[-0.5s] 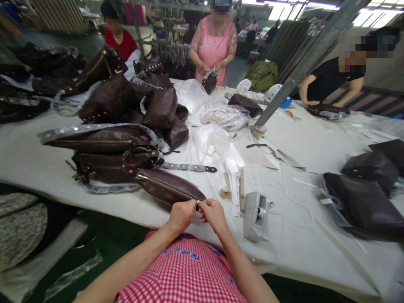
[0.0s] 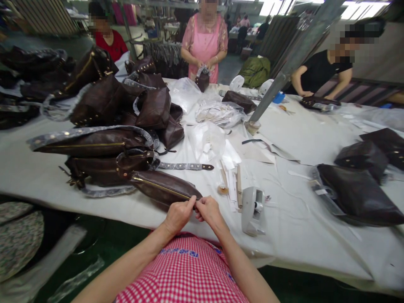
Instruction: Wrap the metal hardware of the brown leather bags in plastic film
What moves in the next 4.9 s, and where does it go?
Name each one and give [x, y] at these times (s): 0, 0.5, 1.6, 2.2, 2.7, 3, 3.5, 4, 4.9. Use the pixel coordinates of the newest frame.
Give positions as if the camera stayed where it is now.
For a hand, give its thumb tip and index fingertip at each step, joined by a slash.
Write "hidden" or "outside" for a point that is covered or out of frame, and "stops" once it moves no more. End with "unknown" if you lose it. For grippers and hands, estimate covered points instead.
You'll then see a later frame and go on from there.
left hand: [190, 207]/[194, 206] [192, 203]/[192, 206] [193, 202]/[191, 198] [190, 205]/[189, 201] [189, 207]/[189, 209] [187, 208]/[188, 210] [189, 206]/[187, 207] [189, 204]/[189, 208] [192, 206]/[189, 211]
right hand: [195, 204]/[196, 209] [196, 206]/[200, 205] [195, 205]/[199, 206] [194, 212]/[196, 215] [198, 195]/[195, 199] [197, 200]/[189, 197] [194, 198]/[195, 199] [195, 206]/[192, 210] [192, 205]/[190, 204]

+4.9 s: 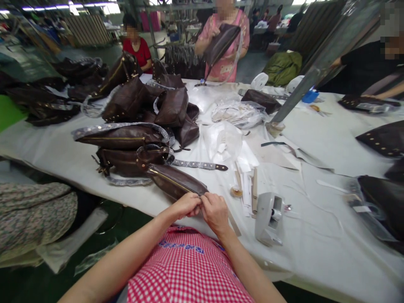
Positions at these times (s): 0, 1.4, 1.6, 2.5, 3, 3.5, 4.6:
brown leather bag with studded strap: [177, 182] [179, 178] [180, 178] [180, 185] [176, 186] [176, 189] [152, 189]
left hand: [203, 203]/[200, 207] [185, 198]/[184, 200] [186, 187]/[183, 190] [147, 175]/[148, 173] [135, 159]/[146, 163] [141, 149]/[145, 153] [144, 174]/[144, 158]
right hand: [203, 202]/[201, 200] [208, 194]/[204, 192] [207, 194]/[204, 192] [206, 200]/[204, 189] unknown

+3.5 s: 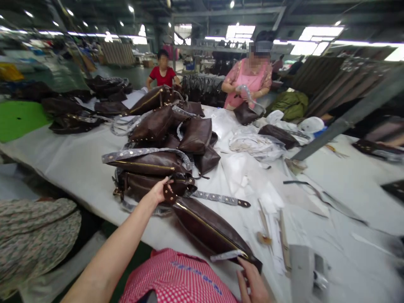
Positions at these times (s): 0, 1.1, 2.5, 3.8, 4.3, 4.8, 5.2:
brown leather bag with studded strap: [207, 230] [205, 246] [228, 238] [212, 221] [212, 217] [212, 214] [212, 212]
left hand: [169, 176]/[174, 181] [173, 207]/[174, 188] [179, 212]/[181, 211] [218, 235]/[214, 231] unknown

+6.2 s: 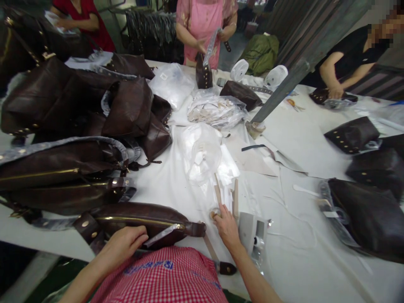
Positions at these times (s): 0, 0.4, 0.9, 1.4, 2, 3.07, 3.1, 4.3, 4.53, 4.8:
brown leather bag with studded strap: [141, 223] [140, 222] [140, 222] [139, 223] [125, 242] [130, 260] [129, 262] [123, 274] [115, 285] [101, 296]
small piece of clear plastic film: hidden hidden hidden hidden [169, 259] [152, 299] [148, 300] outside outside outside
left hand: [147, 235]/[141, 245] [146, 236]/[140, 248] [146, 236]/[140, 248] [145, 237]/[139, 249] [166, 248]/[173, 253] [140, 297]/[138, 293] [138, 297]/[136, 293] outside outside [120, 299]/outside
right hand: [217, 221]/[215, 217] [199, 211]/[203, 210] [205, 208]/[203, 209] [208, 201]/[205, 202] [176, 275]/[167, 275] [199, 262]/[194, 249] [200, 256]/[197, 239] [177, 248]/[179, 249] [174, 271]/[170, 261] [166, 302]/[164, 292]

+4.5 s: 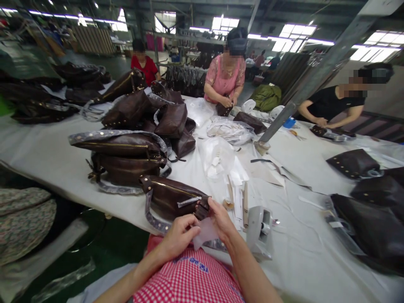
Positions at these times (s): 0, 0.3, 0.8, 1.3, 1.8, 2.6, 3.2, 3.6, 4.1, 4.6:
small piece of clear plastic film: [205, 232] [190, 228] [172, 223] [183, 223] [189, 230] [188, 236] [191, 244] [198, 236] [201, 241] [184, 237]
left hand: [201, 230]/[198, 234] [181, 200]/[182, 204] [170, 217]/[172, 217] [181, 219]/[176, 223] [184, 231]/[183, 233] [186, 227]/[186, 234] [192, 245]/[195, 253] [193, 230]/[197, 236] [198, 232]/[200, 240] [183, 239]/[175, 240]
right hand: [209, 197]/[203, 201] [206, 207]/[201, 212] [192, 203]/[192, 206] [198, 207]/[194, 204] [195, 211]/[195, 201] [201, 201]/[189, 203] [200, 211]/[195, 207] [212, 201]/[203, 202] [211, 213]/[202, 212] [210, 206]/[205, 205]

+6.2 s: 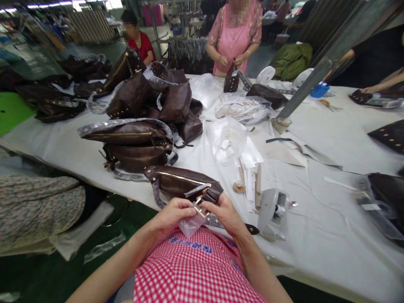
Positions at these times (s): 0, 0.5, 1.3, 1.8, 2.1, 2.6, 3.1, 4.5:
small piece of clear plastic film: [191, 222] [191, 217] [195, 212] [194, 215] [194, 215] [198, 214] [195, 214] [199, 212]
left hand: [199, 213]/[198, 216] [198, 204]/[199, 205] [199, 211]/[197, 195] [200, 213]/[200, 211] [199, 210]/[199, 209] [204, 210]/[204, 209] [202, 208]/[204, 184] [201, 206]/[200, 199]
right hand: [202, 202]/[202, 193] [210, 192]/[200, 193] [208, 195]/[201, 195] [205, 196]/[203, 193] [210, 194]/[204, 198] stops

